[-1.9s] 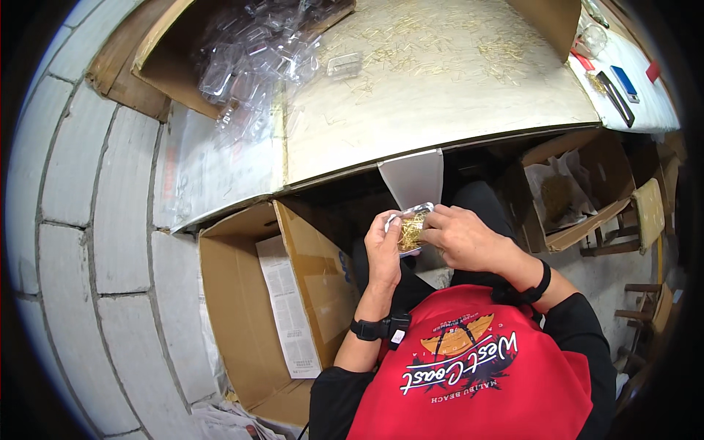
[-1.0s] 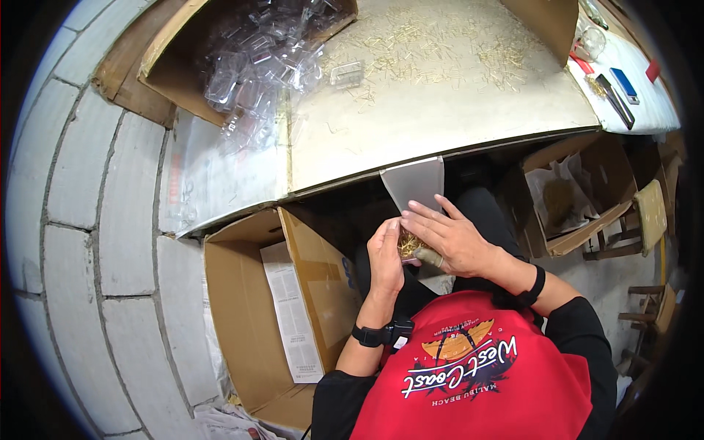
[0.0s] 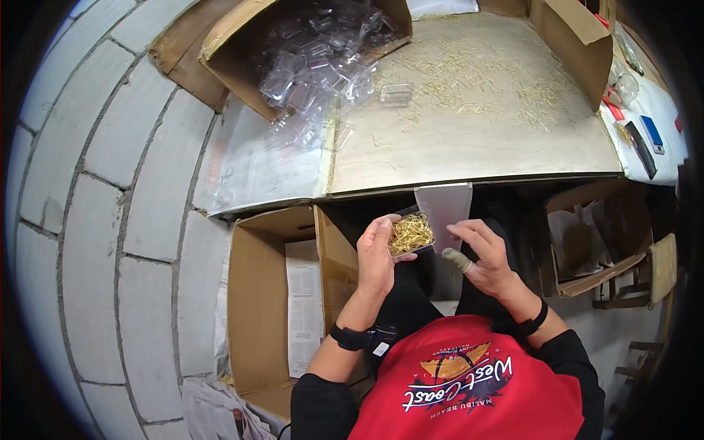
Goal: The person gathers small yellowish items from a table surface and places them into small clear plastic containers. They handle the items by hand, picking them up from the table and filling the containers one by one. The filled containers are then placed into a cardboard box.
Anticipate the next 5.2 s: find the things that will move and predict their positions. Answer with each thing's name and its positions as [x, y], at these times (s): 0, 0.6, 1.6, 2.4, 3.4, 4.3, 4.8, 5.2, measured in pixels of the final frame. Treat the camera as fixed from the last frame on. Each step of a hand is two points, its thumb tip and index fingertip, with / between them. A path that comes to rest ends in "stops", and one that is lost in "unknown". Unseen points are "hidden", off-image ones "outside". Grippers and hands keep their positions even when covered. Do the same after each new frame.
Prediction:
clear plastic container of gold pins: [409, 233] [407, 259] [467, 227] [356, 221] [351, 254] hidden hidden hidden
small clear plastic container: [396, 93] [396, 93] [396, 93] [396, 93] [396, 93] [396, 93] [399, 98] [398, 122]
left hand: [388, 220]/[402, 219] [402, 262]/[399, 244] [461, 227]/[461, 213] [334, 204]/[354, 198] [350, 258]/[350, 251] [290, 204]/[291, 201] [384, 104]/[376, 109] [381, 134]/[376, 139]
right hand: [444, 258]/[446, 233] [434, 279]/[431, 266] [485, 223]/[487, 211] [373, 247]/[359, 200] [449, 204]/[433, 190] [465, 94]/[475, 75] [452, 142]/[450, 120] [421, 123]/[419, 120]

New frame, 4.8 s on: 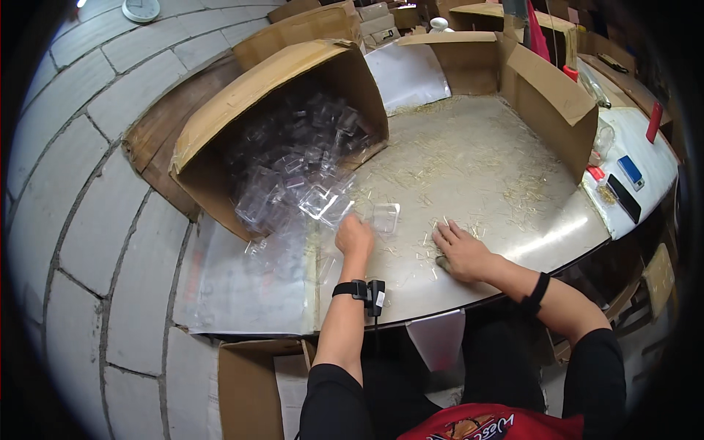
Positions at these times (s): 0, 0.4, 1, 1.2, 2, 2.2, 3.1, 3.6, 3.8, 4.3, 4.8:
small clear plastic container: [382, 219] [385, 253] [368, 268] [367, 268] [383, 298] [423, 342] [433, 376] [444, 375] [446, 371] [433, 394] [421, 388]
left hand: [365, 222]/[357, 228] [365, 258]/[360, 264] [364, 271]/[358, 262] [365, 270]/[358, 255] [365, 275]/[373, 266] [406, 334]/[410, 310] [420, 359]/[433, 358] [425, 355]/[443, 353] [430, 357]/[446, 354] [421, 372]/[433, 373] [410, 371]/[420, 366]
right hand: [439, 258]/[435, 235] [406, 246]/[405, 241] [380, 254]/[382, 250] [380, 258]/[381, 254] [393, 278]/[389, 272] [423, 328]/[414, 314] [425, 263]/[426, 241] [434, 334]/[427, 317] [464, 352]/[452, 342] [445, 394]/[428, 385] [440, 371]/[434, 357]

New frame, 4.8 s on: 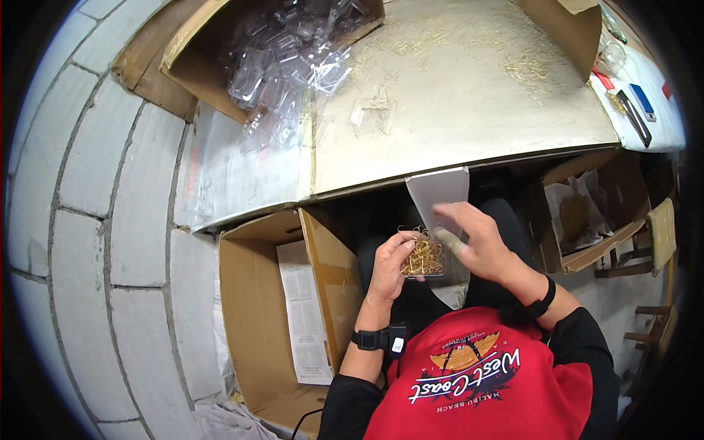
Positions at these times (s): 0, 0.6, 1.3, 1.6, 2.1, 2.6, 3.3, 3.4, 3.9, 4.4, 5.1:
small clear plastic container: [422, 255] [416, 250] [434, 247] [429, 245] [421, 240] [416, 237] [403, 254] [411, 256] [421, 253] [444, 256] [432, 264]
left hand: [410, 241]/[421, 236] [396, 227]/[415, 218] [411, 224]/[429, 225] [407, 224]/[424, 224] [405, 223]/[418, 220] [397, 226]/[413, 216] [395, 249]/[400, 245] [402, 247]/[408, 245] [404, 238]/[418, 240] [430, 233]/[445, 230] [424, 244]/[435, 247]
right hand: [442, 238]/[435, 219] [428, 263]/[413, 237] [434, 224]/[434, 220] [442, 238]/[434, 226] [442, 245]/[430, 224] [430, 265]/[419, 222] [398, 84]/[392, 63] [388, 82]/[384, 60] [454, 137]/[440, 118] [440, 217]/[429, 194] [456, 245]/[446, 226]

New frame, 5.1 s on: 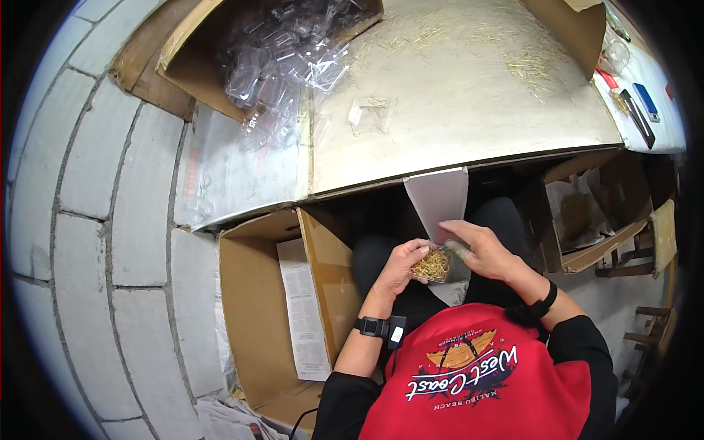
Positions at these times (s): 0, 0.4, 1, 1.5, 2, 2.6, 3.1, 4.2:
small clear plastic container: [430, 264] [423, 243] [410, 216] [317, 222] [308, 253] hidden hidden hidden
small clear plastic container: [368, 115] [368, 115] [368, 115] [368, 115] [368, 115] [368, 115] [368, 115] [430, 261]
left hand: [423, 244]/[434, 246] [403, 212]/[423, 219] [390, 196]/[405, 195] [281, 211]/[305, 204] [295, 257]/[297, 252] [313, 258]/[309, 257] [329, 136]/[328, 135] [418, 253]/[422, 245]
right hand: [454, 245]/[444, 227] [442, 245]/[421, 217] [442, 230]/[430, 198] [390, 214]/[371, 181] [481, 155]/[475, 124] [457, 155]/[442, 135] [427, 29]/[442, 24] [409, 146]/[408, 123]

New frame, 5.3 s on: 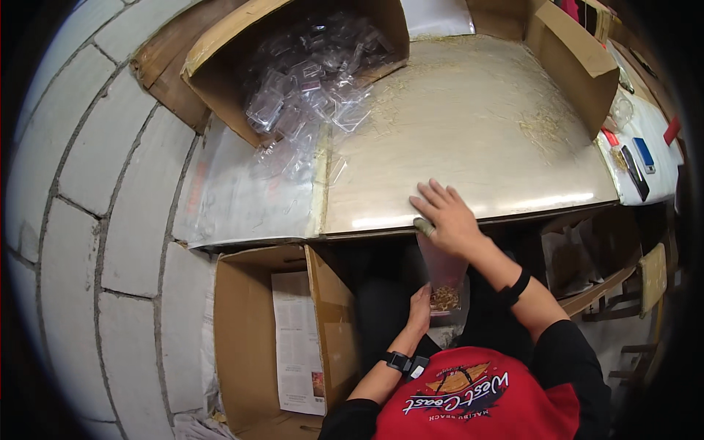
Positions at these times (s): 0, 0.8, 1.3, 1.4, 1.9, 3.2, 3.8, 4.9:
small clear plastic container: [444, 299] [433, 315] [433, 292] [430, 296] [428, 300] [440, 283] [435, 294] [438, 302]
left hand: [428, 285]/[438, 282] [420, 300]/[431, 300] [415, 269]/[429, 267] [413, 271]/[428, 267] [420, 282]/[428, 273] [414, 287]/[416, 281] [405, 278]/[422, 272] [420, 286]/[432, 279]
right hand: [425, 219]/[422, 198] [449, 306]/[442, 287] [434, 303]/[433, 268] [435, 309]/[431, 276] [434, 308]/[430, 274] [461, 270]/[459, 267] [451, 278]/[448, 277] [445, 281]/[441, 278]

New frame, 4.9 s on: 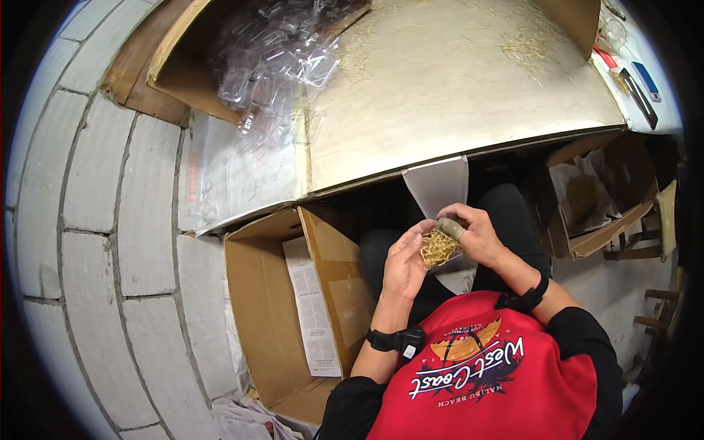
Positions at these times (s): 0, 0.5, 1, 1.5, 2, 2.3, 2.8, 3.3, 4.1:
small clear plastic container: [439, 246] [434, 245] [431, 238] [431, 233] [432, 232] [428, 230] [437, 229] [436, 225] [428, 232]
right hand: [444, 223]/[439, 220] [436, 228]/[434, 220] [427, 239]/[430, 201] [448, 217]/[441, 204] [451, 218]/[440, 207] [450, 211]/[448, 216] [457, 217]/[460, 215] [451, 214]/[452, 209] [434, 222]/[430, 201]

